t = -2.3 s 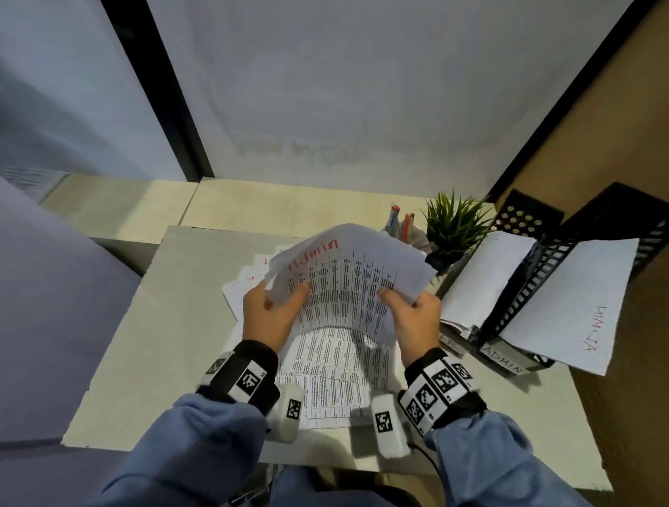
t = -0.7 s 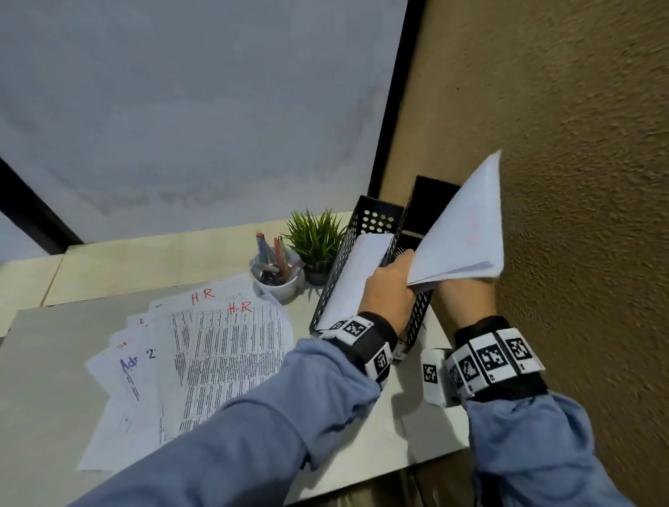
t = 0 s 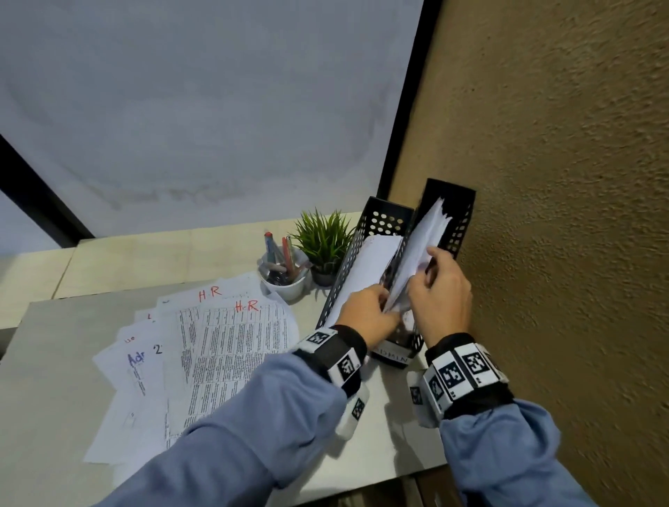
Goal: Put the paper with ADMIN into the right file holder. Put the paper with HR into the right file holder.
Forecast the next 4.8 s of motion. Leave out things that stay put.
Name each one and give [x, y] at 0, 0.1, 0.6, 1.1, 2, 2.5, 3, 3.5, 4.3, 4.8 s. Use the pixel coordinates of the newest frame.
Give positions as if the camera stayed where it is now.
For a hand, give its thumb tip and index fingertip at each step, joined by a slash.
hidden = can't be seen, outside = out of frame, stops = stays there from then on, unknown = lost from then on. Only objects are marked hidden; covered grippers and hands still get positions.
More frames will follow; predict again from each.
papers marked Admin in red: [420, 249] [427, 243] [437, 274] stops
papers marked HR in red: [225, 355] [225, 355] [238, 361] [234, 390] [225, 402] [238, 424] [229, 419] [223, 392] [216, 317] [251, 271]
left hand: [393, 312]/[389, 299] [345, 313]/[346, 302] [194, 383]/[170, 378] [186, 403]/[204, 398] [165, 382]/[168, 389] [139, 400]/[145, 386] [148, 388]/[157, 380] [155, 349]/[169, 355] [162, 348]/[169, 343] [199, 264]/[207, 271]
right hand: [424, 269]/[428, 245] [406, 271]/[405, 249] [290, 371]/[296, 362] [281, 382]/[280, 377] [293, 369]/[281, 363] [294, 370]/[284, 355] [295, 374]/[289, 374] [271, 353]/[271, 344] [254, 332]/[249, 325] [337, 301]/[371, 297]

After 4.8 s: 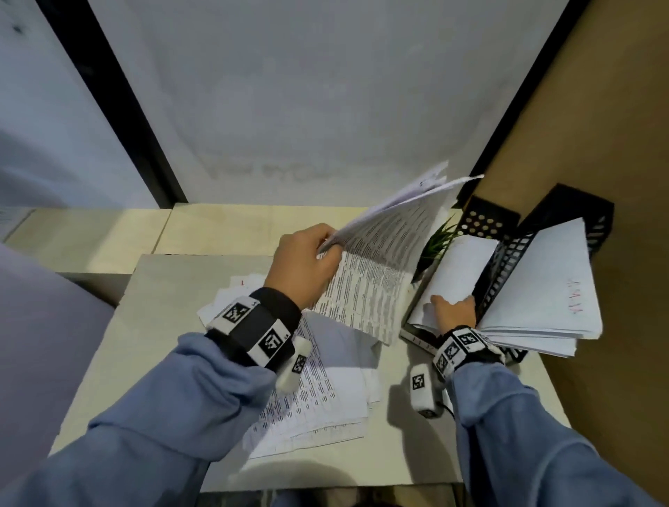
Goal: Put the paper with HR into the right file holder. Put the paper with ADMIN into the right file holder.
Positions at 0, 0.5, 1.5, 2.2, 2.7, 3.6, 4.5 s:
papers marked HR in red: [382, 256] [442, 250] [468, 253] [452, 282] stops
papers marked Admin in blue: [311, 382] [311, 382] [311, 382] [272, 359] [280, 358] [309, 380] [313, 372]
left hand: [336, 243]/[343, 250] [420, 229]/[417, 242] [390, 260]/[391, 265] [247, 360]/[223, 357] [226, 364]/[248, 361] [254, 349]/[254, 340] [268, 353]/[273, 347]
right hand: [433, 297]/[465, 298] [466, 282]/[464, 279] [434, 278]/[448, 249] [334, 362]/[343, 359] [328, 358]/[335, 343] [356, 348]/[351, 336] [364, 351]/[355, 342]

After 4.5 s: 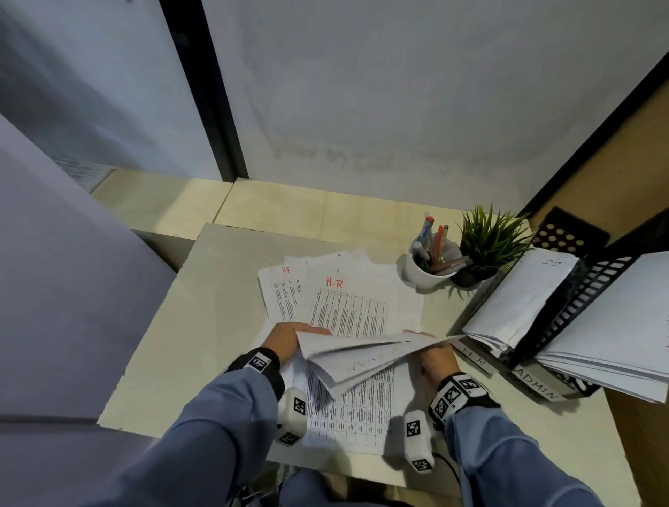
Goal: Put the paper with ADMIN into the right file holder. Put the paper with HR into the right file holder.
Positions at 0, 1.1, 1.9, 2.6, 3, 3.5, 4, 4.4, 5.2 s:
papers marked Admin in blue: [361, 364] [375, 299] outside [666, 293] [629, 287] [628, 323] stops
papers marked H-R in red: [350, 308] [350, 308] [350, 308] [350, 308] [350, 308] [350, 308] [350, 350] [356, 383] [348, 370]
left hand: [318, 337]/[323, 331] [349, 316]/[346, 314] [594, 324]/[640, 267] [602, 342]/[607, 318] [593, 362]/[582, 345] [438, 329]/[423, 312] [312, 337]/[290, 327] [300, 364]/[319, 363] [282, 354]/[301, 348]
right hand: [412, 352]/[404, 341] [398, 328]/[400, 321] [616, 371]/[629, 390] outside outside [565, 321]/[561, 311] [394, 365]/[403, 367] [398, 361]/[392, 353] [399, 361]/[395, 351]

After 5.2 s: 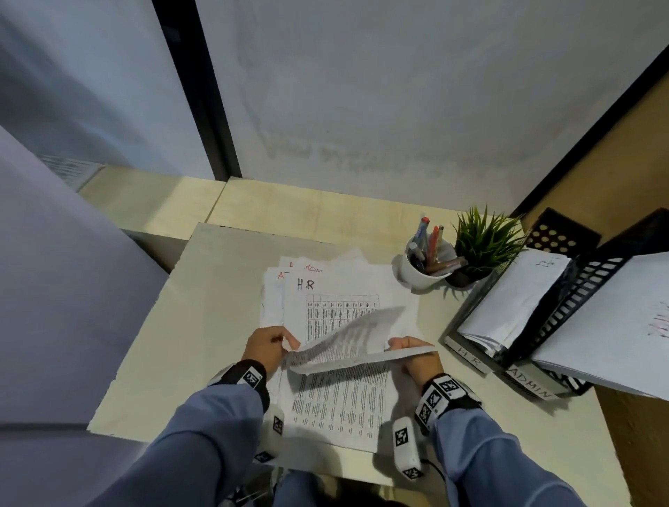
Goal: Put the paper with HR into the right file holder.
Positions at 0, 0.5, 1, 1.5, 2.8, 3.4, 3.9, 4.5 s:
papers marked HR in red: [514, 299] [514, 299] [514, 299] [514, 299] [514, 299] [536, 281] hidden hidden
papers marked H-R in red: [345, 371] [358, 378] [355, 380] [355, 376] [386, 299] [524, 265] [562, 249] [535, 270]
left hand: [278, 356]/[297, 349] [282, 318]/[277, 339] [297, 337]/[307, 335] [294, 332]/[304, 326] [351, 322]/[348, 316] [484, 241]/[485, 244] [525, 246]/[521, 248] [513, 257]/[504, 265]
right hand: [396, 361]/[391, 352] [410, 368]/[402, 361] [404, 376]/[401, 365] [402, 377]/[399, 366] [413, 324]/[411, 313] [485, 310]/[495, 323] [550, 287]/[558, 287] [517, 290]/[530, 269]

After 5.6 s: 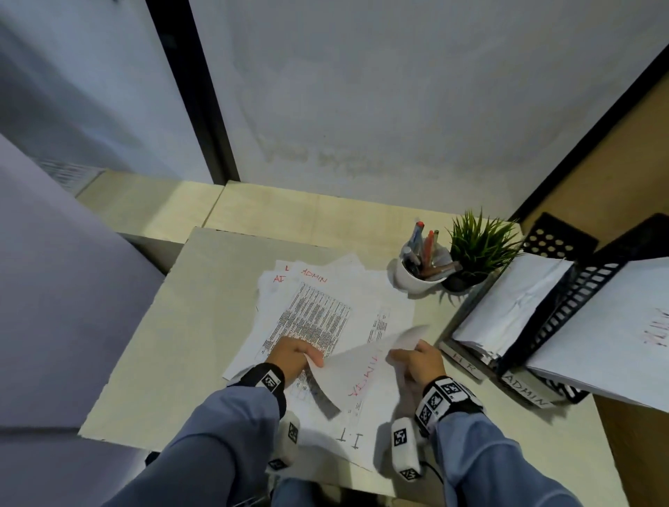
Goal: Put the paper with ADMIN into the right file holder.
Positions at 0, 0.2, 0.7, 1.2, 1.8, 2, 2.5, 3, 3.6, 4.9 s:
papers marked ADMIN and IT: [350, 387] [331, 384] [328, 389] [342, 381] [332, 390] [332, 391] [341, 391] [338, 395] [335, 396] [418, 287]
left hand: [299, 369]/[322, 365] [272, 337]/[286, 332] [267, 339]/[275, 337] [277, 358]/[294, 356] [263, 332]/[263, 323] [254, 342]/[271, 338] [292, 359]/[294, 358] [279, 336]/[262, 331] [282, 347]/[291, 336] [375, 298]/[369, 312]
right hand: [391, 359]/[399, 354] [390, 368]/[389, 358] [388, 372]/[387, 363] [387, 367]/[389, 357] [386, 374]/[381, 361] [388, 372]/[383, 359] [390, 368]/[394, 350] [386, 377]/[394, 368] [411, 361]/[389, 357] [449, 304]/[447, 298]

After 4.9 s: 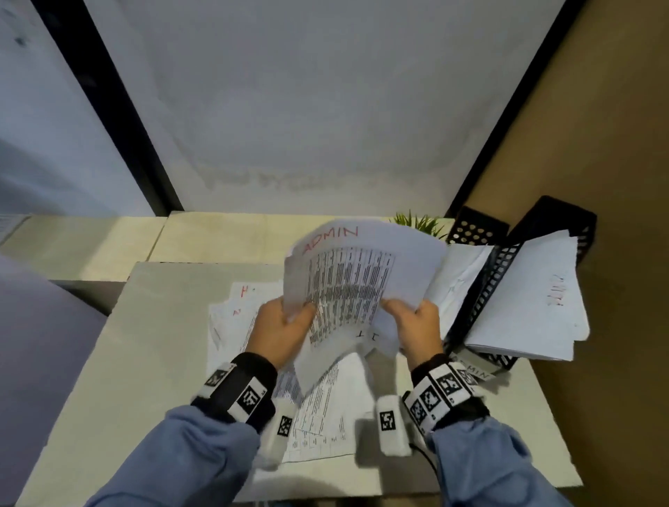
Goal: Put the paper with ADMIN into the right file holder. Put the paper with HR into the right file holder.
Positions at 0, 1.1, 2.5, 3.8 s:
papers marked ADMIN and IT: [353, 287] [588, 261] [525, 298] [525, 298]
papers marked HR in black: [329, 402] [329, 402] [299, 362] [292, 390]
left hand: [314, 304]/[311, 318] [503, 308]/[524, 267] [263, 364]/[239, 356] [232, 374]/[246, 375]
right hand: [383, 299]/[381, 294] [558, 291]/[561, 282] [350, 377]/[355, 379] [339, 386]/[338, 379]

